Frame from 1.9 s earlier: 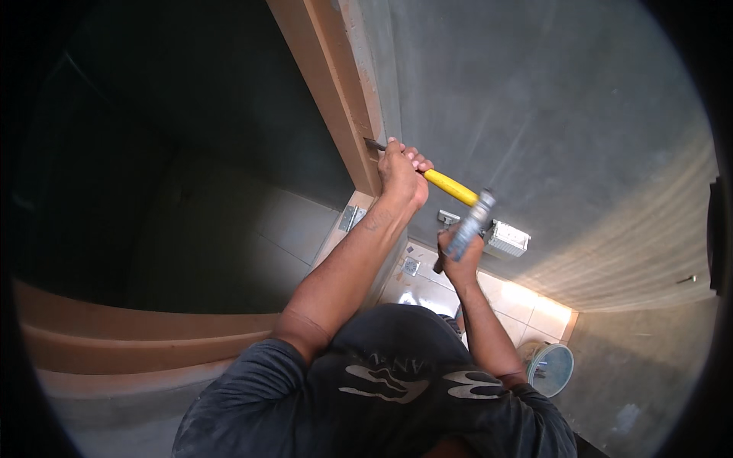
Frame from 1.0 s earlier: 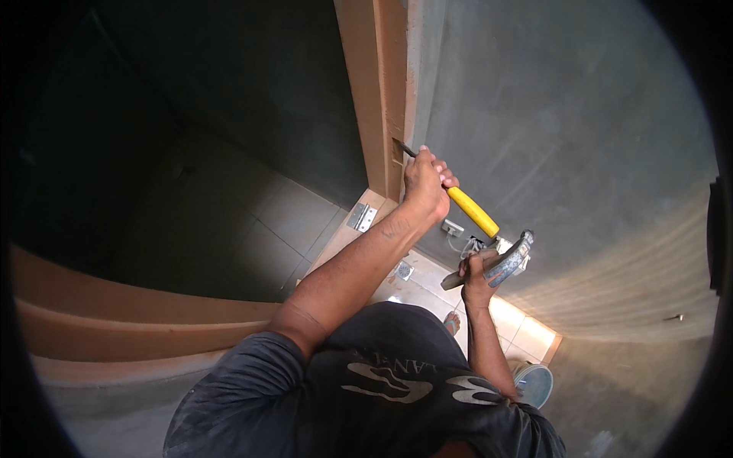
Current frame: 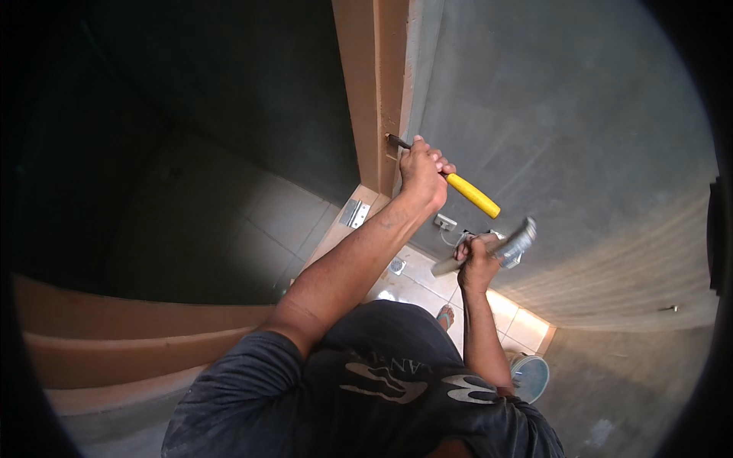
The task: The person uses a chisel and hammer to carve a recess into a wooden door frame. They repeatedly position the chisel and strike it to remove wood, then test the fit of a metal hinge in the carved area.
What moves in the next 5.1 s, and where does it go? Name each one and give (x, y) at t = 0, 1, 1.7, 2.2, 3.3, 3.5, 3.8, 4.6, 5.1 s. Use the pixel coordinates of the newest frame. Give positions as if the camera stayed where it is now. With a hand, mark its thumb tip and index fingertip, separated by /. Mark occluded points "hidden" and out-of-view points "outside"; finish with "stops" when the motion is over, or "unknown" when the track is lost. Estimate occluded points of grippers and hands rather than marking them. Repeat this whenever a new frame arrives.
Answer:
yellow-handled chisel: (448, 176) (443, 191) (434, 180) (439, 178) (434, 195) (433, 186) (442, 176) (438, 202) (441, 194)
claw hammer with wooden handle: (488, 250) (477, 258) (482, 255) (471, 242) (472, 253) (472, 252) (482, 252) (483, 263) (471, 260)
left hand: (418, 137)/(425, 146) (419, 149)/(425, 159) (411, 140)/(417, 151) (410, 138)/(418, 148) (412, 148)/(418, 159) (411, 140)/(416, 153) (414, 135)/(422, 146) (416, 157)/(423, 168) (413, 148)/(420, 159)
right hand: (473, 235)/(474, 243) (459, 258)/(463, 262) (465, 244)/(469, 255) (459, 234)/(462, 239) (461, 250)/(460, 254) (458, 252)/(459, 255) (466, 241)/(467, 248) (466, 258)/(469, 265) (451, 250)/(454, 257)

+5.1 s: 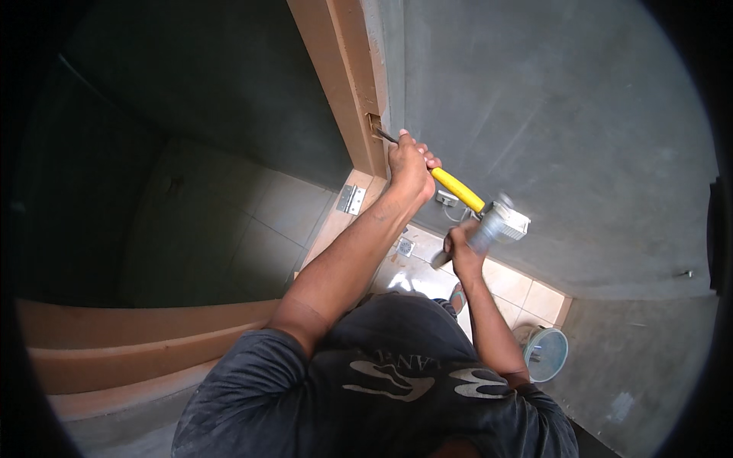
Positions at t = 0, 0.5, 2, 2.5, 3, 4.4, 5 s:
claw hammer with wooden handle: (474, 237) (452, 232) (458, 252) (471, 236) (472, 234) (476, 238) (468, 234)
left hand: (399, 127)/(408, 138) (395, 125)/(405, 137) (406, 140)/(415, 152) stops
right hand: (453, 229)/(456, 235) (436, 230)/(440, 235) (444, 254)/(445, 255) (454, 228)/(456, 232) (453, 228)/(457, 233) (459, 232)/(461, 236) (451, 229)/(453, 234)

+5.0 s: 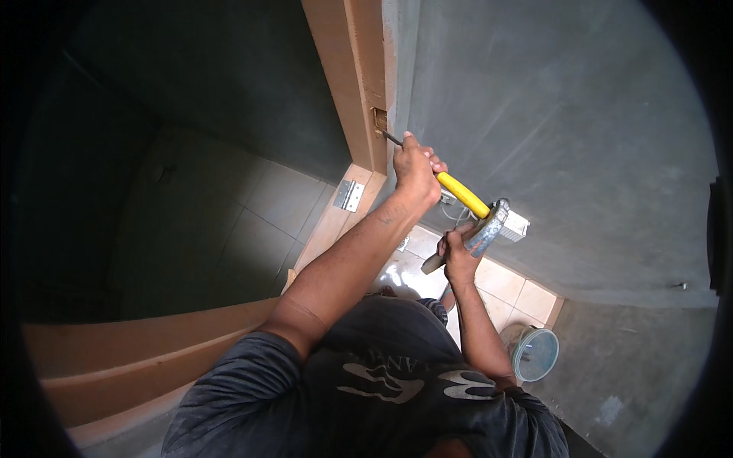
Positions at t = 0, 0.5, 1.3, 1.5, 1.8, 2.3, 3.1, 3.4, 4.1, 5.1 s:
yellow-handled chisel: (440, 176) (437, 178) (434, 174) (433, 174) (427, 180) (365, 144) (407, 170) (385, 153) (390, 181) (356, 163)
claw hammer with wooden handle: (470, 237) (467, 244) (478, 242) (468, 239) (464, 241) (498, 268) (503, 257) (502, 258) (495, 257) (488, 263)
left hand: (408, 133)/(417, 145) (406, 132)/(415, 145) (403, 129)/(412, 143) (402, 130)/(411, 142) (400, 133)/(407, 149) (380, 124)/(374, 127) (419, 158)/(403, 153) (396, 146)/(365, 114) (400, 148)/(390, 138) (366, 148)/(365, 139)
right hand: (453, 231)/(455, 237) (443, 236)/(449, 240) (453, 235)/(456, 239) (450, 237)/(453, 241) (446, 244)/(450, 248) (479, 267)/(484, 272) (487, 263)/(490, 265) (487, 265)/(490, 266) (481, 267)/(487, 267) (474, 277)/(476, 273)

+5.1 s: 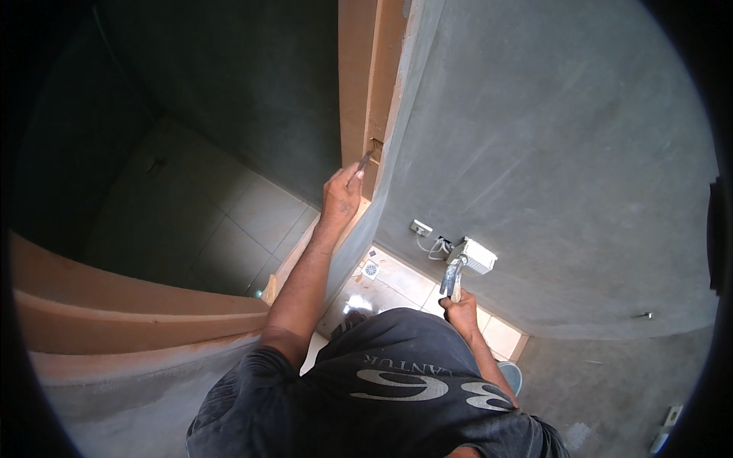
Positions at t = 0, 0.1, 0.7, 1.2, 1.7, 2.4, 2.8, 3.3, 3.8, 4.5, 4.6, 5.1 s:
yellow-handled chisel: (348, 184) (343, 187) (341, 176) (322, 191) (326, 195) (348, 194) (401, 284) (411, 284) (345, 238) (326, 178) (325, 176) (333, 180)
claw hammer with wooden handle: (456, 289) (456, 287) (432, 283) (366, 271) (317, 301) (450, 286) (447, 259) (438, 257) (462, 229) (491, 251) (490, 252) (460, 246)
left hand: (359, 173)/(359, 165) (358, 171)/(358, 162) (357, 166)/(356, 161) (359, 165)/(354, 174) (362, 165)/(359, 171) (365, 165)/(376, 165) (417, 254)/(420, 253) (417, 270)/(418, 263) (364, 226)/(362, 214) (337, 161)/(337, 150) (336, 160)/(336, 149) (344, 164)/(343, 153)
right hand: (442, 300)/(444, 297) (443, 300)/(444, 296) (427, 294)/(429, 289) (370, 282)/(364, 269) (324, 310)/(316, 297) (434, 299)/(436, 286) (442, 270)/(431, 251) (433, 270)/(430, 260) (447, 242)/(442, 221) (475, 258)/(473, 250) (474, 260)/(474, 250) (464, 260)/(458, 245)

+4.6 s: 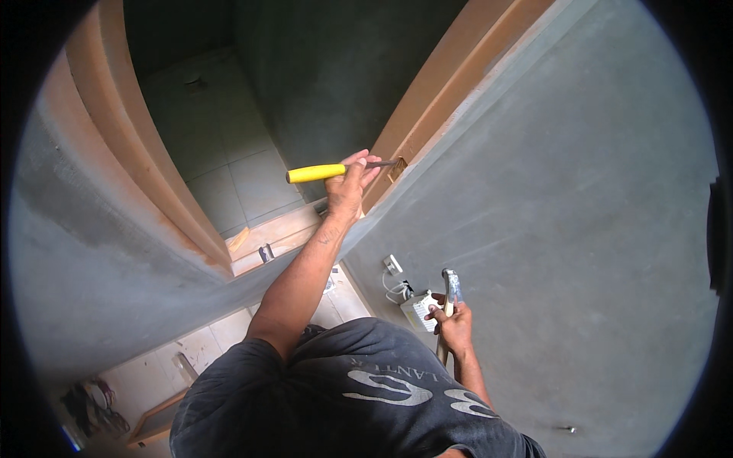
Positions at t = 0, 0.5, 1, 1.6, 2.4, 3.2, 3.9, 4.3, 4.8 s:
claw hammer with wooden handle: (449, 307) (427, 287) (325, 178) (324, 160) (440, 119) (454, 126) (297, 161) (284, 156) (427, 132)
left hand: (362, 160)/(366, 152) (366, 166)/(370, 158) (371, 174)/(368, 161) (365, 161)/(364, 152) (361, 160)/(365, 154) (363, 158)/(365, 152) (368, 163)/(360, 155) (367, 158)/(364, 147) (364, 171)/(371, 167)
right hand: (431, 308)/(435, 300) (424, 300)/(425, 286) (360, 199)/(348, 166) (336, 152)/(336, 143) (476, 131)/(463, 103) (489, 139)/(479, 116) (338, 155)/(339, 141) (310, 158)/(307, 150) (468, 152)/(456, 123)

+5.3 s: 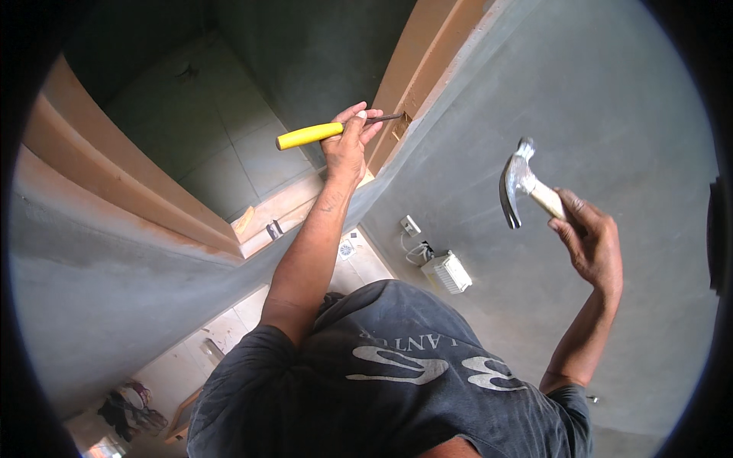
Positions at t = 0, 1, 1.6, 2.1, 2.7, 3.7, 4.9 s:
yellow-handled chisel: (342, 127) (310, 158) (322, 192) (313, 213) (318, 185) (358, 224) (407, 218)
claw hammer with wooden handle: (544, 196) (449, 284) (452, 279) (440, 272) (425, 260) (435, 260) (351, 248)
left hand: (361, 114)/(362, 104) (324, 141)/(326, 149) (332, 179)/(329, 186) (322, 203)/(322, 202) (329, 188)/(328, 186) (376, 210)/(366, 182) (337, 217)/(351, 227)
right hand: (551, 224)/(558, 191) (454, 297)/(453, 287) (457, 292)/(454, 287) (446, 286)/(442, 277) (428, 275)/(426, 270) (438, 275)/(437, 269) (409, 238)/(402, 234)

